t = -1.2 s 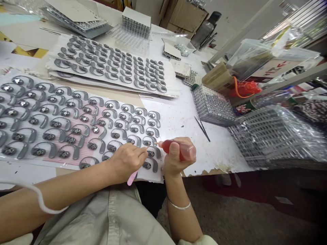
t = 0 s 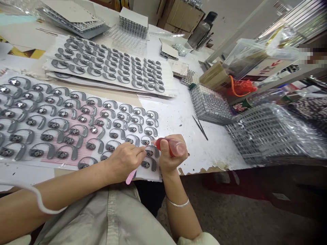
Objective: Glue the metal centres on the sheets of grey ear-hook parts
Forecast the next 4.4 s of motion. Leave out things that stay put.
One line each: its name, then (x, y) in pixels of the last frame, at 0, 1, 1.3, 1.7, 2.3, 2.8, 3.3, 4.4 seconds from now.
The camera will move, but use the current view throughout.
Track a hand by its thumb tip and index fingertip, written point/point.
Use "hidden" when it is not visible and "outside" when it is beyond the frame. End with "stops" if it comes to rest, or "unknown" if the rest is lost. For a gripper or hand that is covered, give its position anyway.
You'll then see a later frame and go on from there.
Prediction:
red glue squeeze bottle: (171, 146) (172, 149) (171, 149) (171, 149) (170, 149) (169, 149) (187, 149) (186, 148)
pink pointed stick tool: (133, 174) (133, 163) (131, 158) (131, 154) (131, 151) (130, 147) (127, 143) (86, 231)
left hand: (142, 154)/(145, 155) (139, 152)/(144, 153) (140, 150)/(145, 152) (140, 150)/(144, 151) (139, 149)/(145, 149) (140, 147)/(144, 146) (141, 145)/(142, 144) (107, 192)/(127, 192)
right hand: (162, 139)/(162, 143) (162, 141)/(164, 144) (162, 141)/(164, 145) (162, 141)/(163, 146) (161, 142)/(162, 145) (158, 142)/(160, 144) (194, 142)/(188, 145) (201, 140)/(190, 142)

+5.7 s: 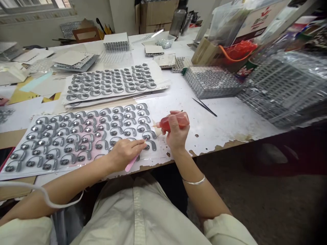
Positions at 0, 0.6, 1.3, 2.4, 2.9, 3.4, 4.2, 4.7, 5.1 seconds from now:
red glue squeeze bottle: (174, 122) (173, 127) (163, 131) (159, 131) (160, 130) (163, 131) stops
pink pointed stick tool: (133, 161) (135, 165) (138, 171) (138, 169) (137, 169) (136, 167) stops
right hand: (172, 114)/(171, 114) (171, 122)/(169, 120) (154, 128)/(157, 129) (150, 128)/(153, 128) (151, 128)/(153, 128) (154, 127)/(157, 129) stops

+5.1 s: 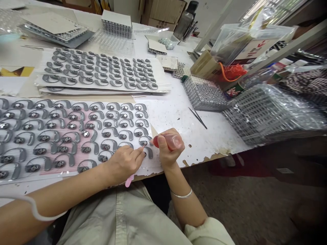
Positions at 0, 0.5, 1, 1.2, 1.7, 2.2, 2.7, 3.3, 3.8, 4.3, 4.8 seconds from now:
red glue squeeze bottle: (168, 142) (168, 145) (168, 146) (168, 147) (166, 146) (167, 147) (165, 147) (163, 147) (178, 146) (187, 135) (176, 136)
pink pointed stick tool: (131, 178) (131, 177) (129, 167) (130, 163) (127, 153) (126, 148) (126, 145) (128, 143) (121, 139) (116, 137) (123, 154)
left hand: (140, 154)/(143, 154) (141, 155)/(143, 155) (140, 152)/(142, 154) (139, 152)/(142, 153) (137, 150)/(143, 151) (137, 148)/(142, 148) (136, 148)/(141, 148) (137, 146)/(140, 146) (134, 138)/(136, 135) (130, 133)/(131, 130) (133, 144)/(138, 140)
right hand: (158, 136)/(161, 137) (158, 139)/(160, 140) (157, 140)/(160, 141) (157, 140)/(160, 140) (156, 141)/(158, 142) (158, 142)/(158, 143) (155, 142)/(156, 141) (153, 142)/(155, 142) (185, 142)/(175, 140) (176, 129)/(186, 126) (181, 137)/(183, 125)

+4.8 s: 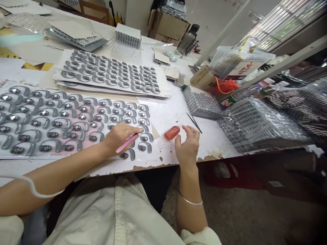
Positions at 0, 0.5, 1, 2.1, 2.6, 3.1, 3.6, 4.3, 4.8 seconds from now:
pink pointed stick tool: (128, 143) (128, 143) (125, 141) (126, 140) (110, 141) (114, 185) (159, 170) (158, 165) (160, 164)
black tweezers: (195, 122) (195, 122) (192, 120) (192, 120) (193, 115) (156, 142) hidden hidden hidden
left hand: (137, 136)/(141, 133) (134, 134)/(137, 132) (134, 135)/(138, 130) (136, 135)/(140, 131) (121, 132)/(128, 131) (130, 159)/(132, 161) (154, 159)/(155, 149) (152, 155)/(155, 143) (150, 156)/(155, 143)
right hand: (179, 135)/(181, 126) (198, 127)/(203, 124) (193, 126)/(196, 123) (191, 123)/(192, 122) (195, 120)/(195, 115) (157, 144)/(158, 150) (154, 140)/(163, 150) (154, 141)/(161, 151) (154, 142)/(160, 151)

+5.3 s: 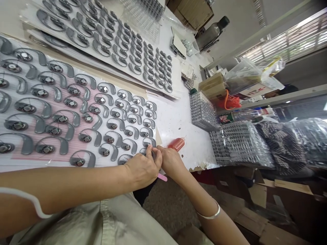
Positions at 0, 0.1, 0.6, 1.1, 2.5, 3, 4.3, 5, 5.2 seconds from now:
red glue squeeze bottle: (176, 144) (176, 144) (176, 144) (176, 144) (172, 141) (213, 142) (179, 161) (169, 159) (169, 158)
pink pointed stick tool: (161, 176) (161, 177) (161, 176) (164, 148) (142, 130) (142, 190) (133, 203) (130, 204) (130, 205)
black tweezers: hidden hidden hidden (158, 144) (195, 145) stops
left hand: (153, 165)/(160, 151) (153, 165)/(160, 151) (150, 163)/(158, 151) (151, 146)/(166, 126) (148, 138)/(156, 129) (152, 170)/(164, 173) (144, 176)/(145, 172) stops
right hand: (154, 151)/(156, 157) (154, 152)/(156, 156) (155, 153)/(156, 155) (159, 147)/(158, 153) (183, 143)/(180, 134) (198, 143)/(206, 139) (182, 163)/(172, 153) (164, 158)/(162, 152) (164, 158)/(162, 152)

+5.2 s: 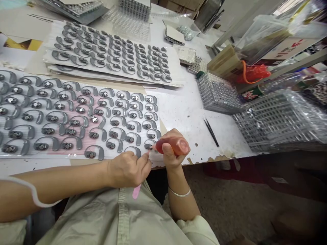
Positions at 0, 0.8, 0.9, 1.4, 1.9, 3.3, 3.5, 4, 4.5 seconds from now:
red glue squeeze bottle: (173, 146) (174, 146) (174, 145) (175, 146) (178, 149) (178, 163) (178, 163) (176, 167) (176, 168)
pink pointed stick tool: (137, 190) (137, 190) (137, 190) (136, 189) (136, 188) (135, 185) stops
right hand: (163, 143)/(163, 139) (164, 142)/(165, 138) (164, 142)/(165, 138) (166, 142)/(166, 138) (170, 145)/(170, 141) (168, 157)/(173, 151) (167, 157)/(173, 151) (164, 159)/(171, 153) (165, 161)/(171, 155)

